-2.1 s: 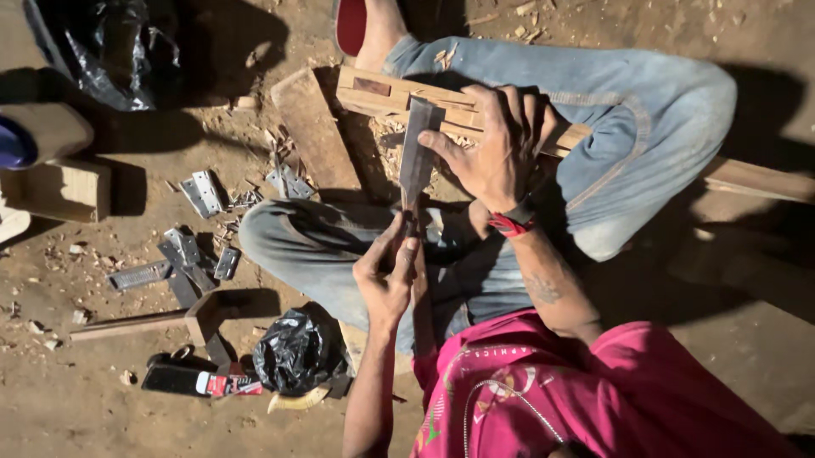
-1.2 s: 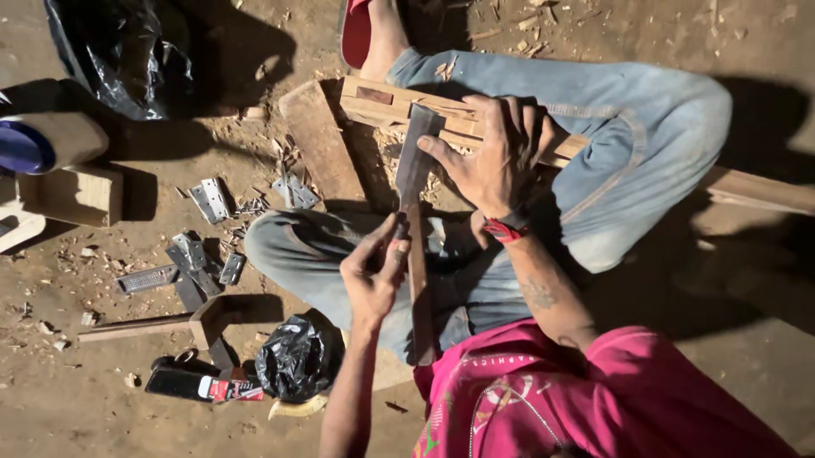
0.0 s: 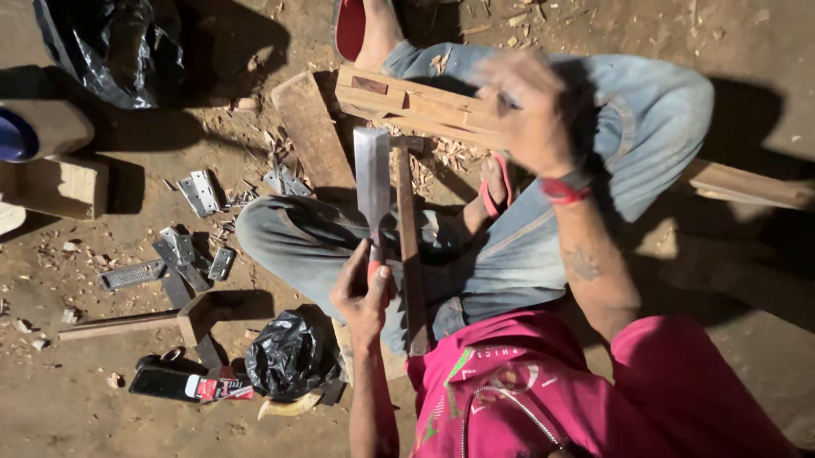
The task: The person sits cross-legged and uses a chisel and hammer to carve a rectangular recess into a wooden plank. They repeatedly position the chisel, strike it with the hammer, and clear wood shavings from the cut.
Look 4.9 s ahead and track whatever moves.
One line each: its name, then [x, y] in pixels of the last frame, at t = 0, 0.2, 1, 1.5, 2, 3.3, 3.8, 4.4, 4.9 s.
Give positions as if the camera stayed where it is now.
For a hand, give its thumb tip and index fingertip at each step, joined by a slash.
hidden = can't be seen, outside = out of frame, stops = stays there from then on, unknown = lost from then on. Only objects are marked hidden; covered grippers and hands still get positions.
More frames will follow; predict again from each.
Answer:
wide chisel with orange handle: [374, 223] [388, 217] [428, 207] [434, 199] [439, 195] [393, 216] [381, 217] [383, 221] [409, 200]
left hand: [387, 266]/[367, 241] [396, 264]/[377, 238] [427, 255]/[417, 227] [437, 248]/[428, 223] [439, 238]/[428, 216] [404, 255]/[394, 228] [391, 258]/[375, 235] [393, 261]/[375, 237] [406, 246]/[398, 219]
right hand: [480, 84]/[468, 72] [457, 118]/[467, 78] [458, 157]/[493, 85] [443, 154]/[485, 96] [446, 143]/[487, 92] [462, 129]/[486, 88] [469, 93]/[471, 95] [440, 93]/[450, 94] [418, 159]/[457, 83]

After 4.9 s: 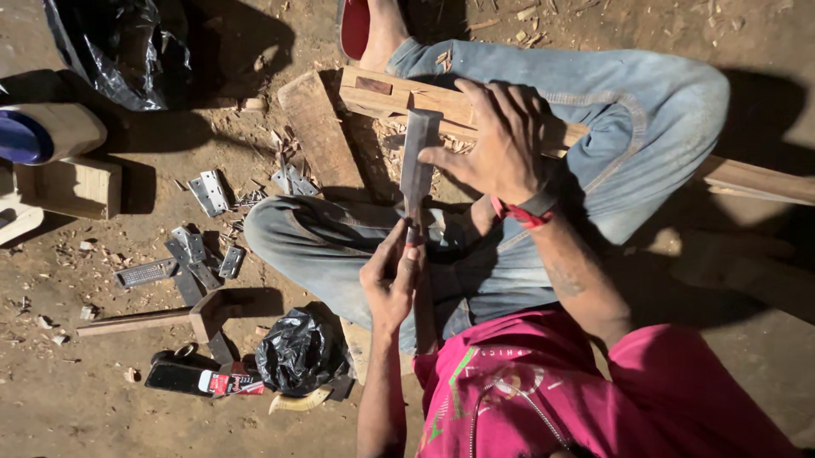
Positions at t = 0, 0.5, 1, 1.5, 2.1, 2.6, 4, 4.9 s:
wide chisel with orange handle: [414, 204] [411, 196] [411, 186] [414, 205] [443, 207] [439, 199] [422, 187] [428, 193]
left hand: [412, 248]/[403, 222] [406, 239]/[395, 214] [410, 227]/[399, 201] [406, 250]/[402, 217] [457, 251]/[440, 226] [450, 244]/[432, 221] [422, 228]/[410, 205] [435, 236]/[421, 212]
right hand: [423, 162]/[463, 85] [408, 148]/[457, 86] [412, 134]/[462, 85] [437, 146]/[467, 72] [434, 159]/[466, 79] [430, 154]/[465, 76] [426, 135]/[466, 76] [421, 149]/[460, 70]

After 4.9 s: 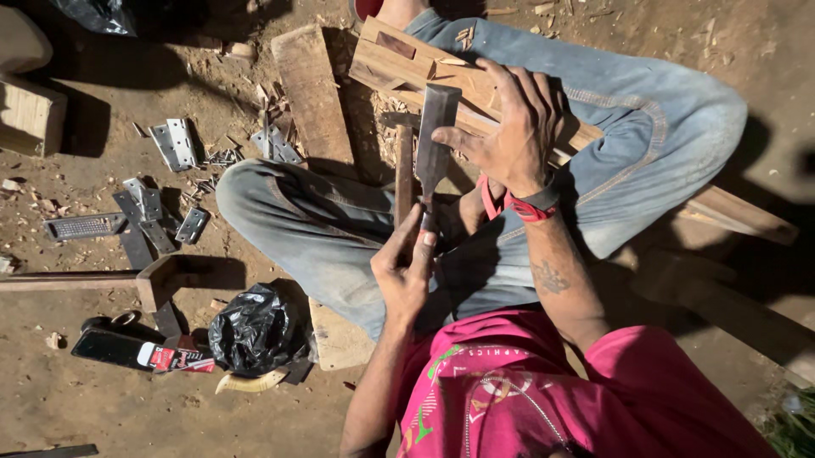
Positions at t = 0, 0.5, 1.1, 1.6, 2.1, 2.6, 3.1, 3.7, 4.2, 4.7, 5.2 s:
wide chisel with orange handle: [429, 187] [419, 183] [411, 175] [410, 166] [409, 199] [436, 188] [440, 173] [409, 184] [429, 181] [432, 170] [422, 183]
left hand: [429, 232]/[416, 205] [413, 229]/[403, 203] [402, 219]/[393, 191] [398, 221]/[392, 189] [407, 255]/[393, 218] [424, 241]/[419, 210] [428, 221]/[420, 195] [412, 232]/[399, 200] [418, 231]/[410, 201] [421, 213]/[410, 188] [412, 225]/[403, 196]
right hand: [430, 139]/[483, 63] [428, 130]/[487, 63] [427, 118]/[485, 67] [444, 112]/[487, 57] [550, 67]/[594, 23] [452, 145]/[519, 69] [457, 125]/[511, 77] [464, 149]/[523, 63] [440, 134]/[501, 67] [449, 112]/[503, 69] [436, 134]/[502, 61]

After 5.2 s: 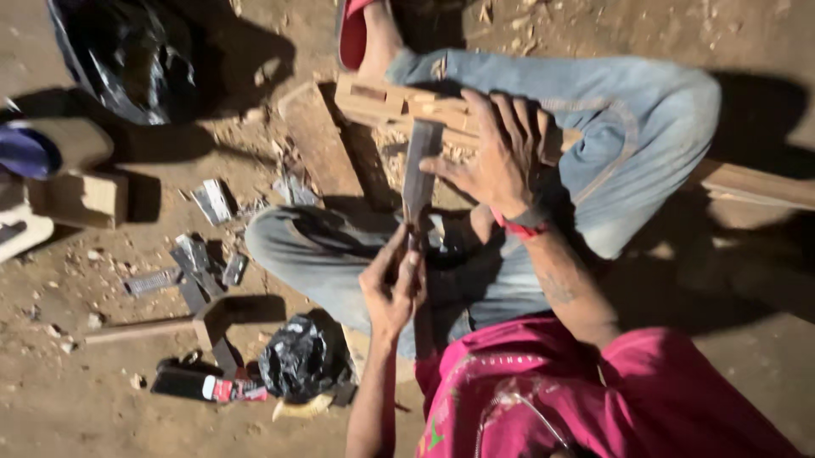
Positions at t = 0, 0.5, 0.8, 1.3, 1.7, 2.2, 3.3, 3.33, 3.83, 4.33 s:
wide chisel with orange handle: [414, 211] [408, 193] [407, 190] [381, 220] [366, 225] [343, 235] [409, 49] [403, 50] [368, 102] [361, 74]
hammer with wooden handle: [422, 299] [422, 299] [422, 299] [422, 299] [422, 299] [422, 299] [425, 239] [424, 240] [424, 241] [325, 305]
left hand: [413, 251]/[403, 224] [408, 235]/[399, 211] [408, 232]/[395, 206] [389, 262]/[372, 238] [380, 264]/[361, 241] [372, 280]/[334, 220] [443, 226]/[407, 193] [442, 225]/[407, 192] [442, 226]/[407, 195] [371, 329]/[312, 298]
right hand: [416, 167]/[466, 91] [413, 144]/[459, 96] [411, 142]/[458, 94] [451, 116]/[460, 83] [408, 91]/[416, 88] [435, 143]/[423, 118] [370, 131]/[374, 69] [364, 134]/[372, 69] [337, 161]/[350, 103] [334, 108]/[346, 52]

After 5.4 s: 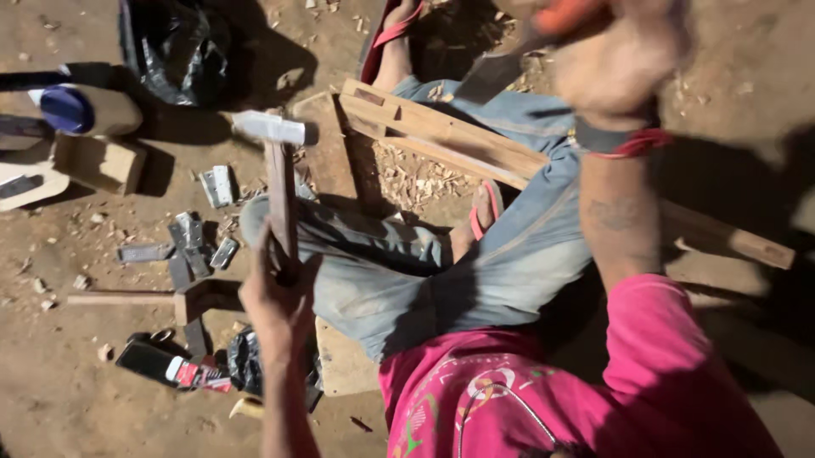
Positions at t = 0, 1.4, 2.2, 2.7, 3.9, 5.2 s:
wide chisel with orange handle: [525, 46] [484, 73] [452, 99] [439, 123] hidden [494, 70]
hammer with wooden handle: [283, 223] [343, 261] [339, 260] [340, 261] [362, 165] [337, 253]
left hand: [317, 261]/[264, 222] [365, 265]/[333, 241] [361, 265]/[331, 242] [361, 266]/[331, 241] [334, 207]/[327, 146] [348, 266]/[330, 240]
right hand: outside/[595, 7] [509, 12]/[519, 46] [412, 118]/[428, 97] [405, 139]/[414, 120] [465, 94]/[455, 66] [568, 5]/[551, 49]

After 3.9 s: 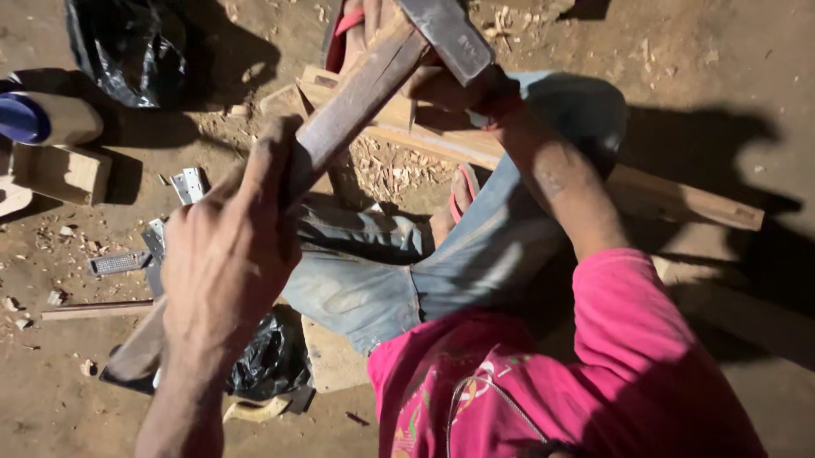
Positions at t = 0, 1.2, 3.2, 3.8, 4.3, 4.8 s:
wide chisel with orange handle: hidden [452, 43] hidden [440, 42] [410, 36] [410, 29]
hammer with wooden handle: [312, 150] [311, 250] [262, 78] [251, 81] [222, 70] [243, 72]
left hand: [287, 197]/[271, 132] [324, 263]/[303, 237] [249, 110]/[236, 40] [252, 114]/[219, 43] [233, 95]/[164, 10] [223, 117]/[205, 75]
right hand: [417, 67]/[405, 37] outside/[508, 17] unknown

